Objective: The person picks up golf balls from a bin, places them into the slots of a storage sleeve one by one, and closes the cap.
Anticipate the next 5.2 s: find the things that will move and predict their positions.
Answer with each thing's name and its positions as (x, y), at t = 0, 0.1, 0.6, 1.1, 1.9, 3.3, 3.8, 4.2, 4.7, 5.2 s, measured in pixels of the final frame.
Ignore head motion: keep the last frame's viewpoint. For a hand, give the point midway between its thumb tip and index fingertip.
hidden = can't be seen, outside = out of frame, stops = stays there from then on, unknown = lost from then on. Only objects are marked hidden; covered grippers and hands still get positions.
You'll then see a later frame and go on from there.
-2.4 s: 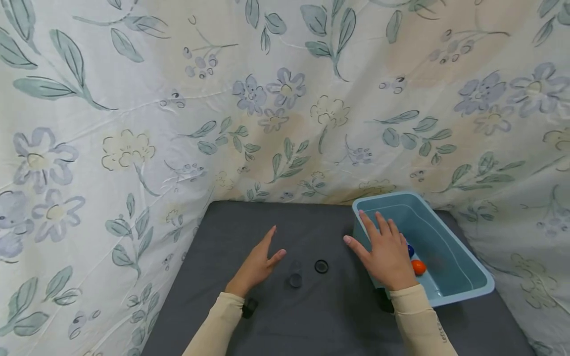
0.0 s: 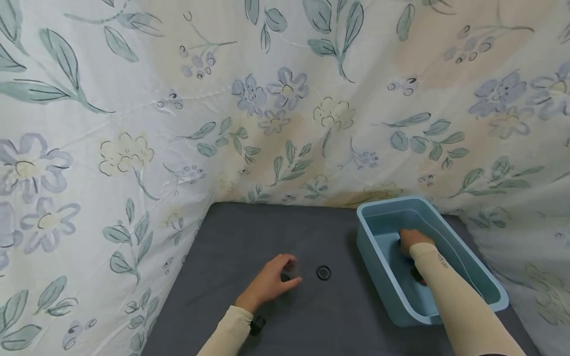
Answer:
blue golf ball: hidden hidden hidden (398, 237) (398, 219) (325, 250) (317, 251) (298, 271) stops
clear plastic storage sleeve: (290, 271) (290, 271) (290, 272) (290, 271) (297, 269) stops
left hand: (302, 273) (302, 274) (302, 273) (303, 272) (309, 270) stops
right hand: (407, 245) (407, 246) (405, 246) (405, 243) (393, 222) (320, 251) (314, 255) (320, 247) (348, 222) (381, 214)

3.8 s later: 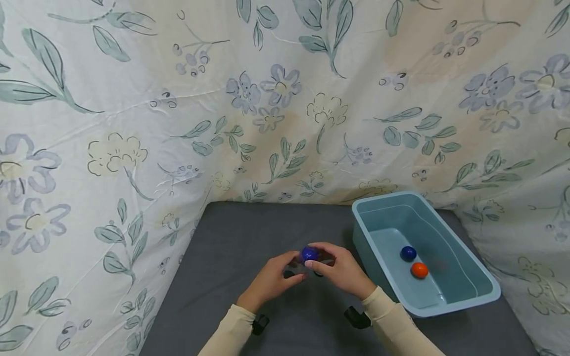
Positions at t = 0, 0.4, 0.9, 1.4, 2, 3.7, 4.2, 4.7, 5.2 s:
blue golf ball: (309, 255) (290, 273) (289, 272) (288, 273) (288, 275) (287, 275) (291, 276) stops
blue golf ball: (408, 254) (408, 254) (408, 254) (408, 254) (408, 254) hidden (397, 232) (381, 221) (351, 228)
right hand: (308, 256) (315, 247) (342, 222) (376, 213) (400, 231) unknown

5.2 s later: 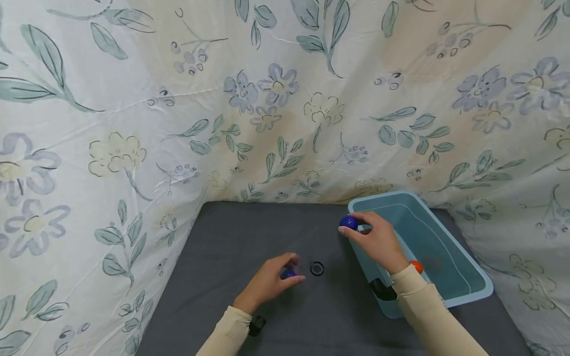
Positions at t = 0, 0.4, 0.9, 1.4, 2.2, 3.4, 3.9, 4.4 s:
blue golf ball: (348, 224) (325, 240) (307, 255) (299, 270) (298, 267) (299, 268) (292, 268) (290, 270)
orange golf ball: (416, 267) (416, 267) (416, 267) (416, 267) (416, 267) (415, 267) (411, 263) (407, 259)
right hand: (347, 223) (323, 239) (305, 254) (318, 240) (379, 214) (414, 259) unknown

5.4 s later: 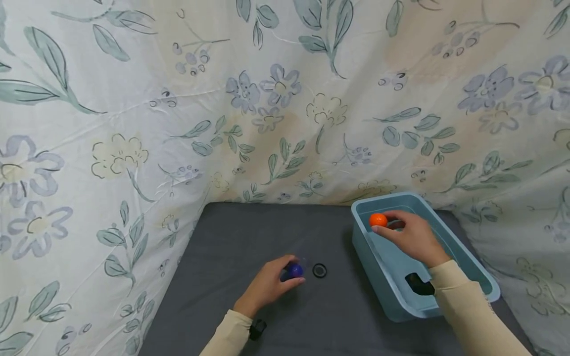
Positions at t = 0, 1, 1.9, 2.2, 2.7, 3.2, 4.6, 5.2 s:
orange golf ball: (379, 221) (311, 246) (296, 261) (294, 264) (292, 266) (290, 268) (287, 272) (288, 272)
round black cap: (320, 270) (320, 270) (320, 270) (320, 270) (320, 268) (319, 268) (313, 259) (303, 254)
clear plastic storage sleeve: (295, 270) (295, 270) (293, 270) (291, 272) (289, 273) (286, 274) (285, 276) (289, 279)
left hand: (304, 272) (306, 270) (304, 268) (302, 270) (300, 272) (298, 275) (295, 272) (292, 261)
right hand: (379, 223) (312, 248) (314, 246) (318, 250) (319, 264) (318, 267) (310, 258) (298, 256)

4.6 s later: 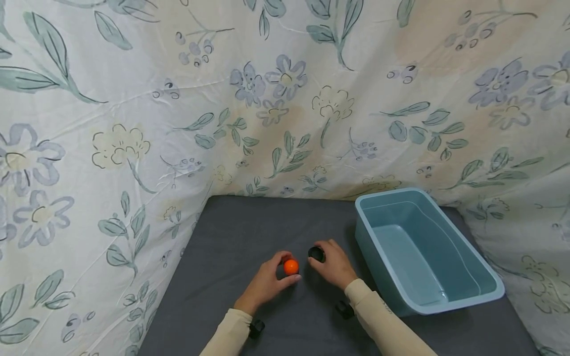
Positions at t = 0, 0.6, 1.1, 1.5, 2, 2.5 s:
round black cap: (316, 254) (307, 250) (297, 259) (294, 265) (293, 265) hidden
right hand: (314, 253) (302, 251) (297, 263) (293, 266) (291, 267) unknown

